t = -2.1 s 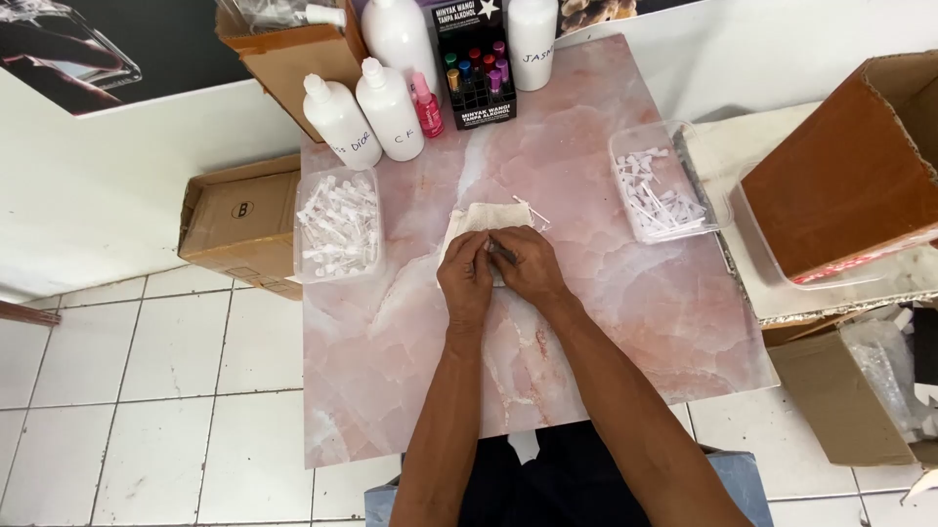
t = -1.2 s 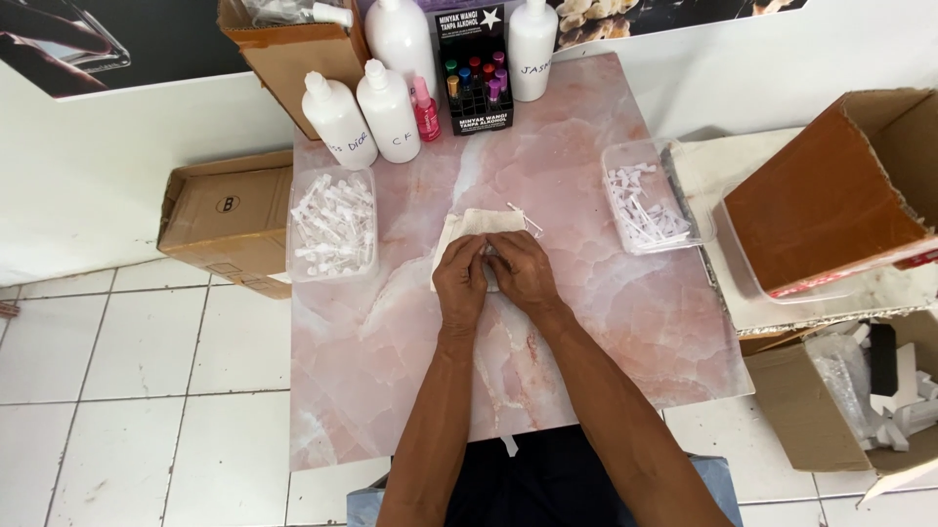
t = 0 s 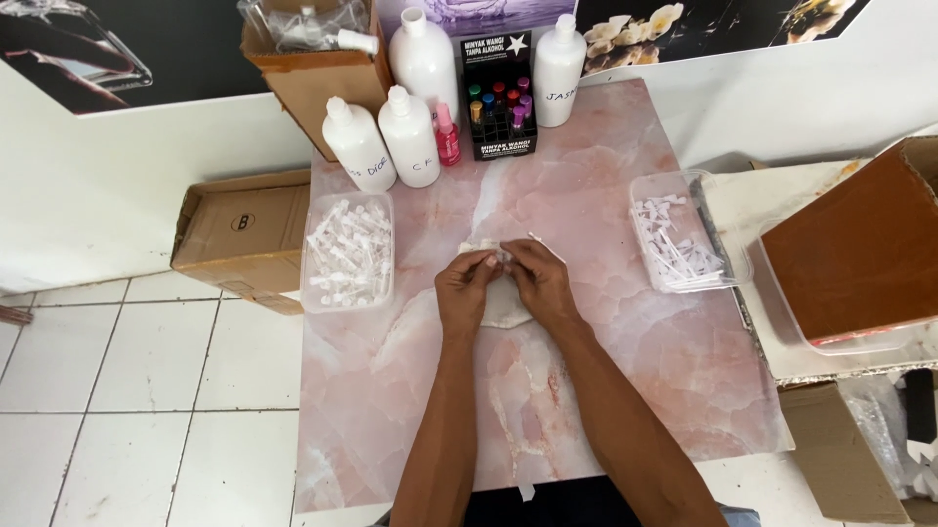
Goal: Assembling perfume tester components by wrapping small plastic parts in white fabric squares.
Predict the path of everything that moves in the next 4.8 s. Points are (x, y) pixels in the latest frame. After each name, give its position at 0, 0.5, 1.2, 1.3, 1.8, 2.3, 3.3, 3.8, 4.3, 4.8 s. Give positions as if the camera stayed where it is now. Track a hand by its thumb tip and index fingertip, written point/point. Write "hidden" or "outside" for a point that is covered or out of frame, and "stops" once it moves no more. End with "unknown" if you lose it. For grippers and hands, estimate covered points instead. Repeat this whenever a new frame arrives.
right hand: (505, 265)/(497, 244) (513, 256)/(509, 235) (510, 265)/(508, 246) (510, 264)/(508, 245) (508, 270)/(508, 251) (504, 266)/(505, 244) (507, 262)/(508, 244) (508, 262)/(509, 245) (521, 254)/(508, 255) (511, 270)/(507, 256)

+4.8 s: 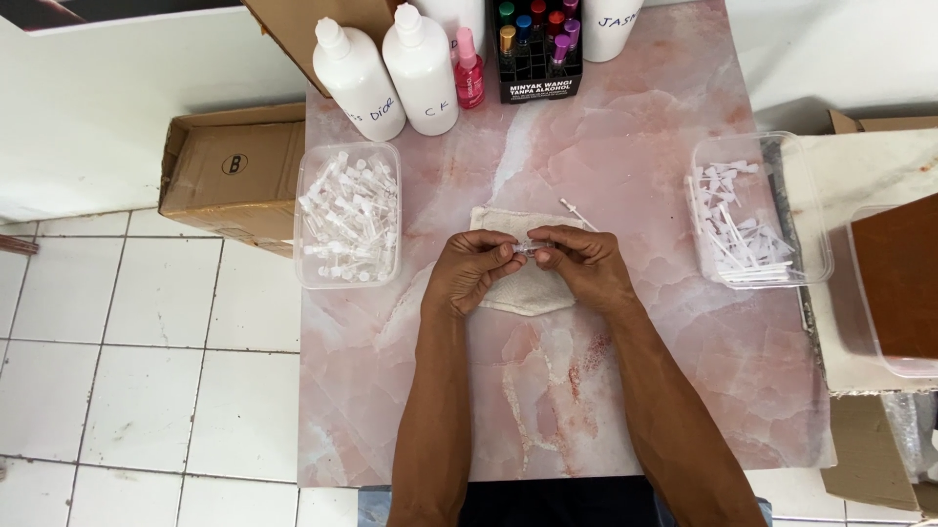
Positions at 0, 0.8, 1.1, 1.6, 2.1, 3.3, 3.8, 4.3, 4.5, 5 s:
small clear tester vial with white cap: (528, 247) (532, 247) (527, 226) (527, 235) (529, 239) (527, 250) (528, 251) (532, 226) stops
left hand: (513, 245)/(513, 239) (513, 241)/(513, 238) (514, 232)/(516, 218) (514, 234)/(512, 224) (513, 237)/(515, 228) (512, 248)/(514, 242) (513, 248)/(513, 240) (518, 226)/(518, 216) stops
right hand: (534, 253)/(531, 234) (531, 255)/(533, 235) (546, 227)/(536, 219) (535, 246)/(535, 223) (533, 248)/(536, 227) (533, 259)/(533, 244) (529, 258)/(529, 241) (540, 239)/(536, 213) (537, 239)/(542, 204) (534, 241)/(540, 222)

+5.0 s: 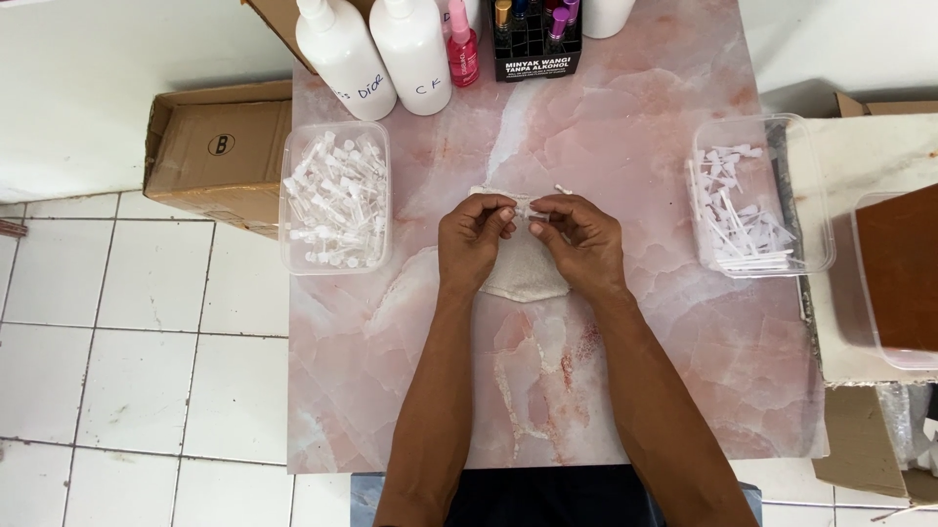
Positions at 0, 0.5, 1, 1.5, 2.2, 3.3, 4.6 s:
left hand: (510, 208)/(514, 204) (509, 206)/(512, 202) (506, 206)/(510, 202) (505, 203)/(508, 197) (498, 205)/(503, 195) (281, 266)/(274, 247) (480, 269)/(485, 254)
right hand: (530, 225)/(537, 206) (527, 223)/(533, 204) (532, 218)/(531, 202) (525, 222)/(531, 198) (524, 216)/(520, 197) (332, 263)/(324, 250) (497, 262)/(486, 266)

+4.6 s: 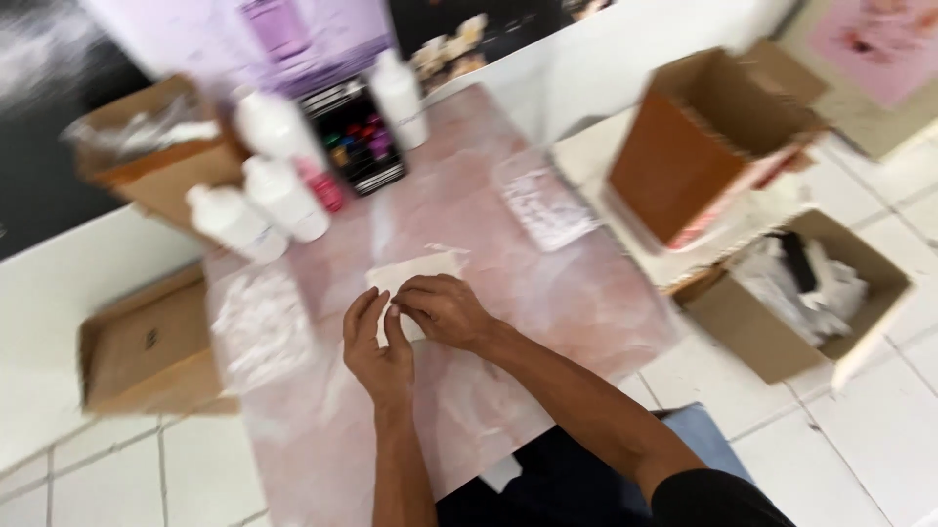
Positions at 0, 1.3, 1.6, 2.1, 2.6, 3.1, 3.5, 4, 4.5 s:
small clear tester vial: hidden hidden hidden hidden hidden hidden hidden (432, 267) (411, 278)
left hand: (389, 307)/(386, 294) (733, 101)/(721, 105) (747, 114)/(737, 133) (743, 102)/(742, 126) (747, 93)/(746, 124) (797, 28)/(801, 28) (645, 78)/(651, 44) (432, 275)/(429, 255) (424, 282)/(412, 271)
right hand: (401, 301)/(394, 306) (732, 184)/(724, 182) (713, 202)/(704, 191) (690, 206)/(685, 184) (674, 209)/(675, 174) (753, 126)/(753, 121) (679, 82)/(644, 75) (434, 260)/(427, 254) (417, 273)/(408, 272)

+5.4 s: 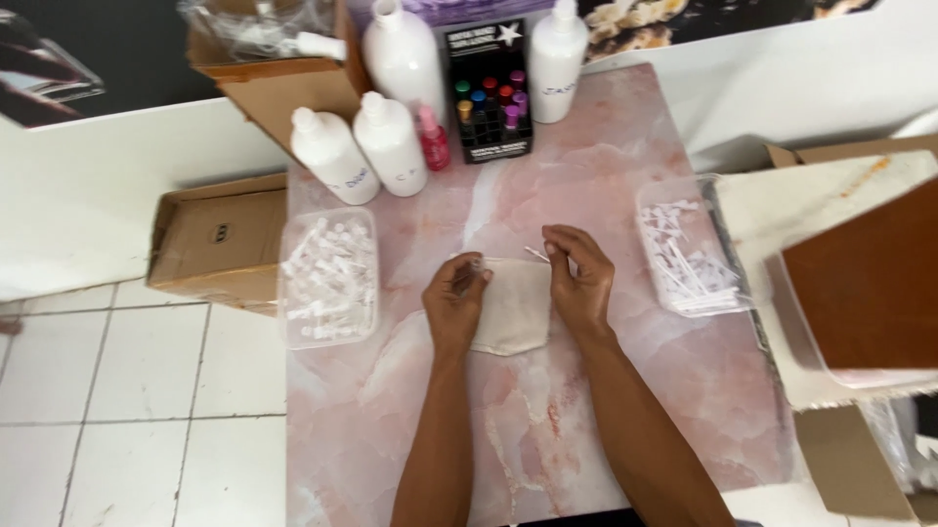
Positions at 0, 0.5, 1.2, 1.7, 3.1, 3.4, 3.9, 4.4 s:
cream fabric square: (511, 305) (511, 305) (511, 305) (485, 307) (479, 277) (491, 281) (456, 276) (482, 286)
white plastic dip stick cap: (541, 255) (544, 256) (538, 251) (557, 241) stops
left hand: (488, 273)/(478, 258) (480, 267)/(467, 248) (474, 272)/(464, 255) (464, 271)/(457, 254) (491, 285)/(483, 268) (500, 301)/(502, 284) (475, 286)/(459, 266) (485, 284)/(475, 270)
right hand: (552, 244)/(543, 234) (540, 258)/(541, 245) (542, 260)/(540, 260) (497, 308)/(511, 298) (496, 278)/(490, 267) (507, 267)/(498, 278) (481, 298)/(470, 268) (494, 290)/(487, 290)

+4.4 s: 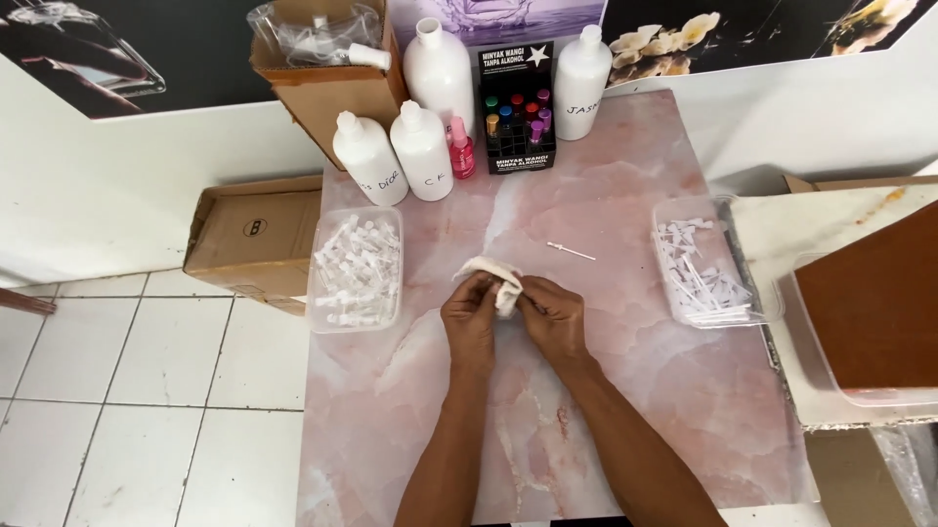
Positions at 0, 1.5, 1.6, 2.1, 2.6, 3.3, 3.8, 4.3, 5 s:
cream fabric square: (500, 284) (516, 304) (520, 304) (529, 297) (522, 298) (528, 304) (518, 296) (510, 304) (506, 299)
small clear tester vial: hidden hidden hidden hidden hidden (509, 289) (497, 278) (490, 280) hidden
left hand: (502, 285)/(493, 271) (495, 283)/(503, 278) (502, 285)/(505, 276) (532, 306)/(525, 297) (521, 300)/(509, 294) (509, 291)/(504, 279) (500, 285)/(488, 261) (495, 281)/(476, 273) (502, 286)/(495, 267)
right hand: (511, 290)/(503, 288) (512, 283)/(513, 292) (522, 281)/(518, 292) (532, 277)/(523, 284) (528, 278)/(517, 280) (532, 274)/(522, 275) (526, 281)/(517, 271) (499, 298)/(501, 276) (513, 279)/(502, 275)

